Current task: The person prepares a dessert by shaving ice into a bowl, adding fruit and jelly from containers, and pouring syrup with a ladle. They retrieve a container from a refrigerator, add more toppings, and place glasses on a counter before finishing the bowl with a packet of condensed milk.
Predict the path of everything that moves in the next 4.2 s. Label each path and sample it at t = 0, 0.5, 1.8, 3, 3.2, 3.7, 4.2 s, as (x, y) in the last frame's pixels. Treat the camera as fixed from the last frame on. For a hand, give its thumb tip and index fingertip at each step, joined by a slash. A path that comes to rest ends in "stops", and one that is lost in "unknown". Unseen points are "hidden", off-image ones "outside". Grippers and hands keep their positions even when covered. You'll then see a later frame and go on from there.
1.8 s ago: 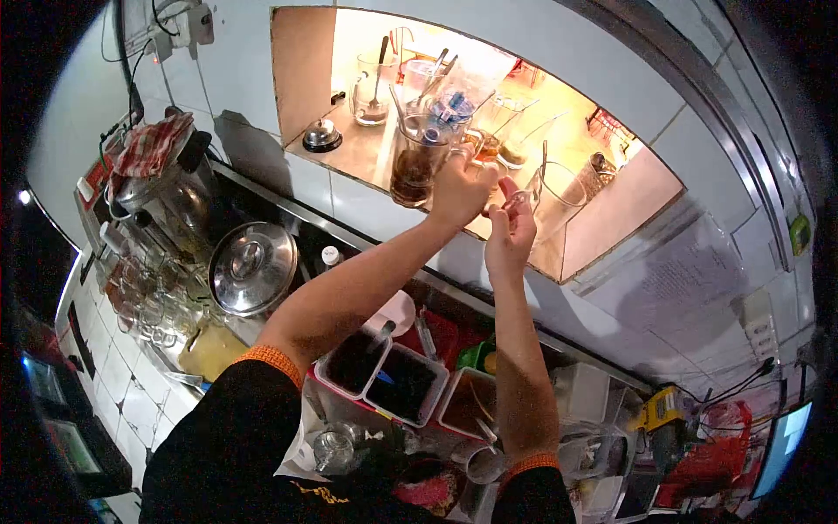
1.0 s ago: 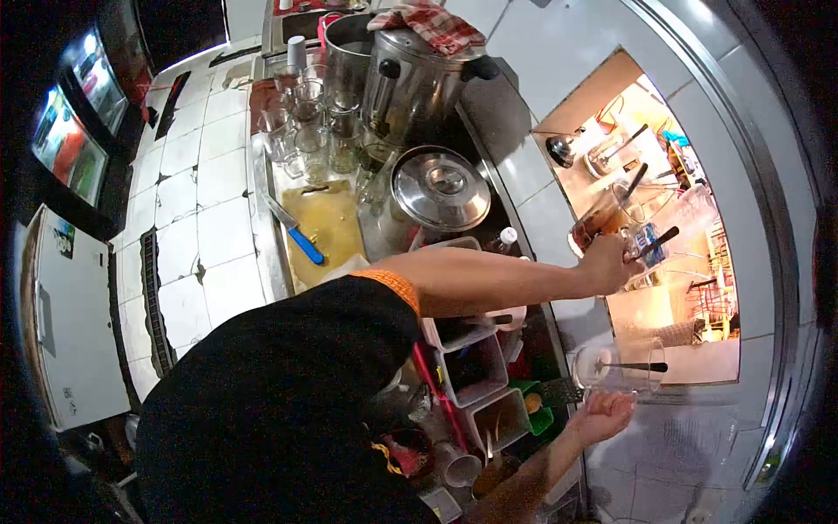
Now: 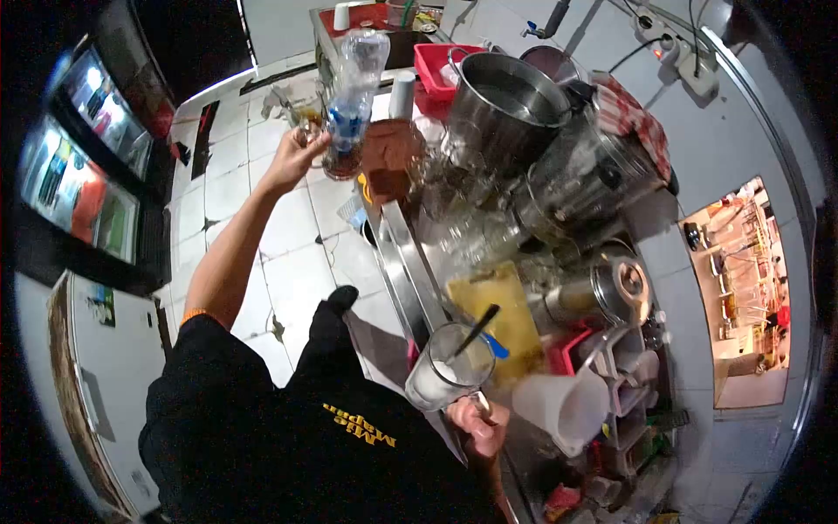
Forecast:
glass mug holding an upturned plastic bottle: (351, 105) (376, 55) (389, 76) hidden hidden hidden hidden
glass mug with dark brown dregs: (305, 111) (363, 68) hidden hidden hidden hidden hidden
glass mug with white residue and black spoon: (449, 367) (379, 126) (425, 135) stops
left hand: (327, 135)/(321, 145) (362, 88)/(352, 90) (367, 78)/(372, 80) (708, 326)/(716, 312) stops
right hand: (467, 414)/(472, 426) (349, 125)/(353, 125) (532, 184)/(533, 189) (755, 326)/(751, 312) (754, 317)/(749, 306) (742, 302)/(739, 298) (747, 294)/(742, 288)

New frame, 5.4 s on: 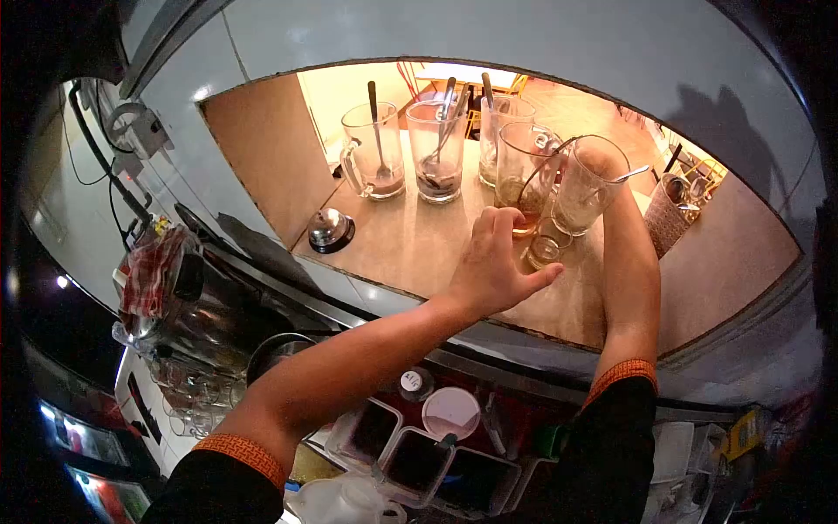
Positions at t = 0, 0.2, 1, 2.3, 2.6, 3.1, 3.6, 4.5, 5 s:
glass mug with amber tea: (525, 177) (523, 176) (507, 175) (133, 474) (125, 467) (154, 481) (119, 388) (135, 352) (135, 352)
glass mug with pale dregs and metal spoon: (587, 186) (587, 188) (573, 200) outside outside (159, 522) (134, 425) (141, 372) (140, 377)
glass mug with cloudy dregs and spoon: (501, 138) (501, 138) (503, 140) hidden hidden (181, 465) (134, 369) (156, 351) (156, 351)
small shot glass: (547, 245) (546, 246) (541, 248) (126, 447) (151, 378) (182, 348) hidden hidden hidden
left hand: (549, 264)/(516, 216) (549, 274)/(515, 233) (548, 271)/(524, 226) (130, 452)/(123, 441) (151, 384)/(147, 374) (180, 353)/(178, 341) (116, 394)/(127, 386) (139, 386)/(137, 362) (141, 390)/(136, 367)
right hand: (556, 156)/(547, 166) (555, 159)/(544, 168) (562, 163)/(545, 176) (140, 340)/(150, 351) (170, 376)/(177, 381) (180, 428)/(187, 425) (135, 398)/(138, 395) (151, 369)/(153, 367) (153, 385)/(157, 371)

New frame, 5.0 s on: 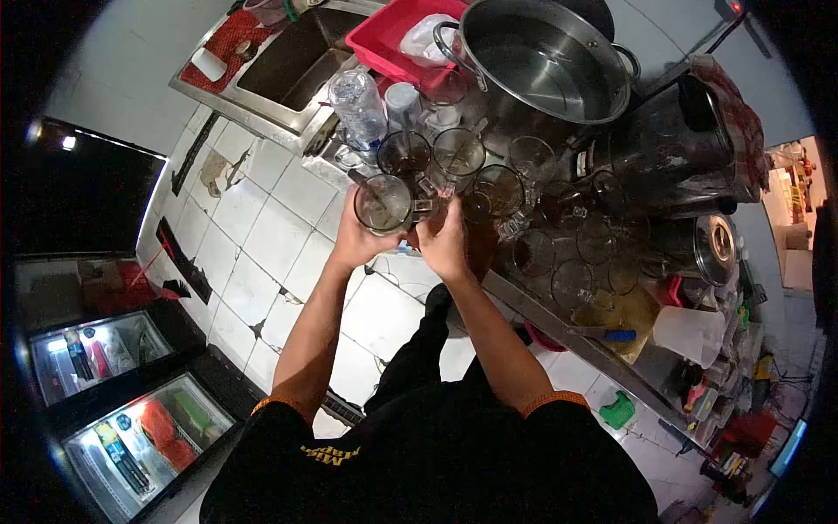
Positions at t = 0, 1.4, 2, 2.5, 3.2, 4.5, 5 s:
glass mug with pale dregs and metal spoon: (384, 206) (686, 313) (679, 277) (672, 269) stops
glass mug with dark-handled spoon: (764, 134) (764, 134) (764, 134) (764, 134) (764, 134) (785, 194) (727, 339)
glass mug with several utensils and dark residue: (770, 151) (770, 151) (770, 151) (770, 151) (770, 151) (783, 233) (729, 402)
left hand: (405, 235)/(381, 184) (500, 386)/(484, 368) unknown
right hand: (423, 219)/(442, 191) (679, 330)/(670, 335) (677, 292)/(676, 296) (663, 306)/(674, 298) (753, 392)/(752, 381) (794, 242)/(800, 241) (732, 434)/(751, 397)

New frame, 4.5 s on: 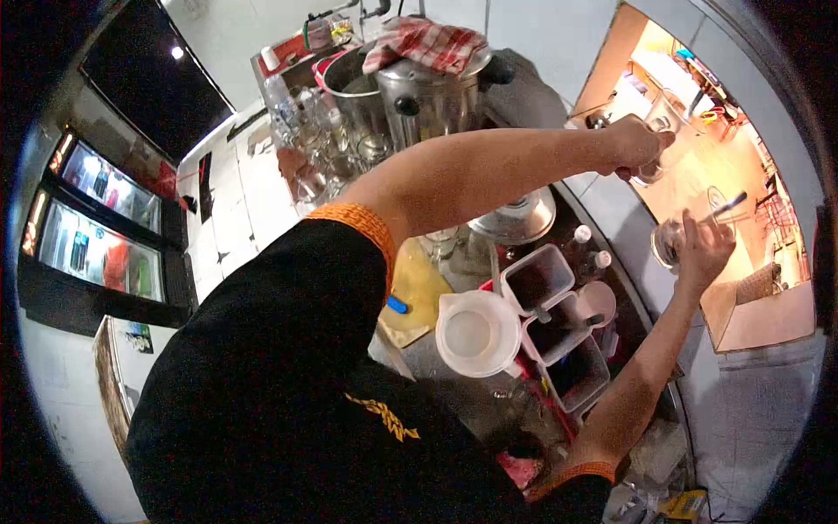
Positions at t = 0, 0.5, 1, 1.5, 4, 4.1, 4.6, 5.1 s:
glass mug with dark-handled spoon: (653, 144) (357, 216) (398, 213) (392, 212) hidden hidden hidden hidden
glass mug with several utensils and dark residue: (690, 233) (400, 390) (430, 272) (427, 269) hidden hidden hidden hidden
yellow condensed milk packet: hidden hidden hidden hidden hidden (678, 508) outside outside
left hand: (669, 138)/(652, 159) (307, 231)/(283, 242) (376, 233)/(367, 249) (368, 240)/(375, 240) unknown
right hand: (687, 212)/(717, 223) (355, 414)/(429, 377) (396, 266)/(434, 281) (389, 277)/(440, 291) unknown

